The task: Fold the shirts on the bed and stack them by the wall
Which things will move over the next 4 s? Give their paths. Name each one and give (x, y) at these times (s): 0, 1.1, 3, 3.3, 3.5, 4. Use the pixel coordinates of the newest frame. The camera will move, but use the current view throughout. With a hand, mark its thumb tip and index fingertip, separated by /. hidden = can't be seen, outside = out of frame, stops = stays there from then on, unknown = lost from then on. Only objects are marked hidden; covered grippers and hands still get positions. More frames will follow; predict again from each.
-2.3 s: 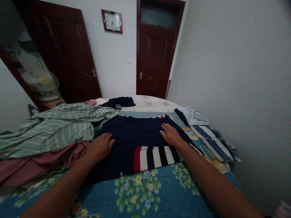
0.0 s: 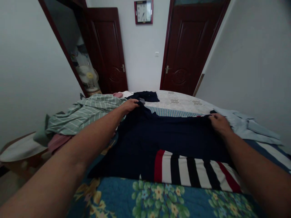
navy shirt with red and white stripes: (166, 145) (164, 156) (161, 150) (159, 151) (159, 150) (161, 152)
left hand: (140, 107)/(141, 106) (138, 140)/(141, 132) unknown
right hand: (210, 116)/(209, 116) (210, 149)/(208, 143) (240, 143)/(233, 141) (217, 136)/(221, 134) (217, 135)/(216, 133) (220, 133)/(219, 129)

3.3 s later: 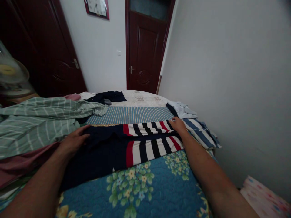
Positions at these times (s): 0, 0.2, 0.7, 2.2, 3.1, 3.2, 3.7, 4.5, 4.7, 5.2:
navy shirt with red and white stripes: (128, 143) (128, 143) (132, 144) (134, 145) (135, 145) (135, 145) (135, 145) (136, 144) (132, 144) (132, 144)
left hand: (91, 134)/(91, 125) (90, 136)/(89, 126) (92, 136)/(87, 124) (97, 149)/(97, 142) (90, 139)/(91, 141) (90, 142)/(91, 141) (93, 150)/(95, 147) (111, 135)/(115, 132) (116, 138)/(116, 132) (118, 140)/(114, 130)
right hand: (170, 121)/(172, 120) (170, 121)/(170, 119) (171, 118)/(171, 116) (125, 135)/(123, 135) (123, 144)/(118, 142) (122, 146)/(117, 144) (124, 142)/(120, 141) (129, 134)/(126, 133) (130, 135)/(130, 134) (140, 133)/(143, 125)

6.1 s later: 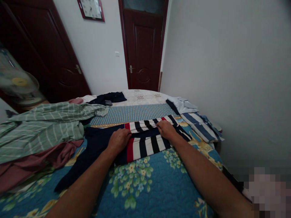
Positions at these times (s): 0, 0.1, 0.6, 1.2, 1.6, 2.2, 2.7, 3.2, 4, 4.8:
left hand: (130, 134)/(131, 135) (129, 132)/(129, 133) (131, 137)/(131, 139) (134, 137)/(131, 138) (134, 138)/(134, 132) (130, 135)/(133, 132) (131, 135)/(133, 129) (131, 136)/(129, 128) (134, 141)/(129, 131) (113, 139)/(111, 134)
right hand: (158, 126)/(157, 126) (159, 124)/(157, 123) (160, 128)/(159, 129) (148, 132)/(148, 124) (148, 124)/(148, 117) (136, 133)/(136, 128) (147, 126)/(147, 120) (165, 123)/(167, 119) (159, 127)/(160, 122) (178, 123)/(181, 126)

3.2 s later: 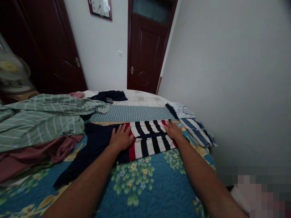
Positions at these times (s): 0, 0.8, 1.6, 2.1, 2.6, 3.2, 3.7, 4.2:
navy shirt with red and white stripes: (135, 140) (135, 140) (133, 140) (133, 140) (132, 141) (124, 144) (121, 145) (117, 143)
left hand: (133, 135)/(130, 128) (135, 141)/(130, 130) (115, 137)/(112, 132) (112, 136)/(110, 133) (113, 137)/(112, 133) (112, 138)/(113, 134) (114, 137)/(116, 132) (147, 141)/(143, 130)
right hand: (165, 126)/(167, 122) (159, 129)/(160, 124) (177, 127)/(179, 130) unknown

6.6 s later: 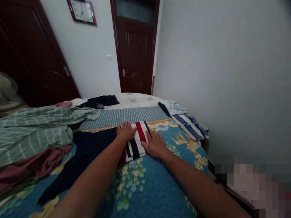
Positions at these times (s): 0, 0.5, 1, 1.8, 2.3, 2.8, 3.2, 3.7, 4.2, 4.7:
navy shirt with red and white stripes: (105, 147) (105, 147) (113, 149) (102, 154) (95, 157) stops
left hand: (136, 127)/(130, 122) (135, 156)/(137, 144) (108, 147)/(109, 149) (97, 142)/(102, 141) (109, 149)/(104, 137) (101, 155)/(107, 141) (99, 155)/(105, 144) (114, 155)/(111, 143) stops
right hand: (142, 143)/(146, 131) (142, 143)/(146, 131) (149, 133)/(151, 129) (123, 129)/(126, 129) (112, 137)/(112, 139) (117, 142)/(117, 136) (113, 149)/(113, 139) (114, 143)/(115, 135) (115, 130)/(119, 127) (124, 148)/(125, 138)

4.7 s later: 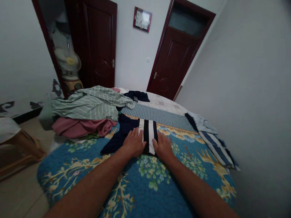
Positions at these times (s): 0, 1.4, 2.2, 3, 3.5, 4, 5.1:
navy shirt with red and white stripes: (133, 135) (158, 137) (161, 136) (161, 136) (161, 136) (161, 136) (154, 136)
left hand: (145, 142)/(143, 131) (142, 135)/(144, 128) (135, 127)/(136, 125) stops
right hand: (154, 140)/(155, 132) (166, 136)/(167, 129) (156, 129)/(157, 124) (165, 155)/(159, 153) unknown

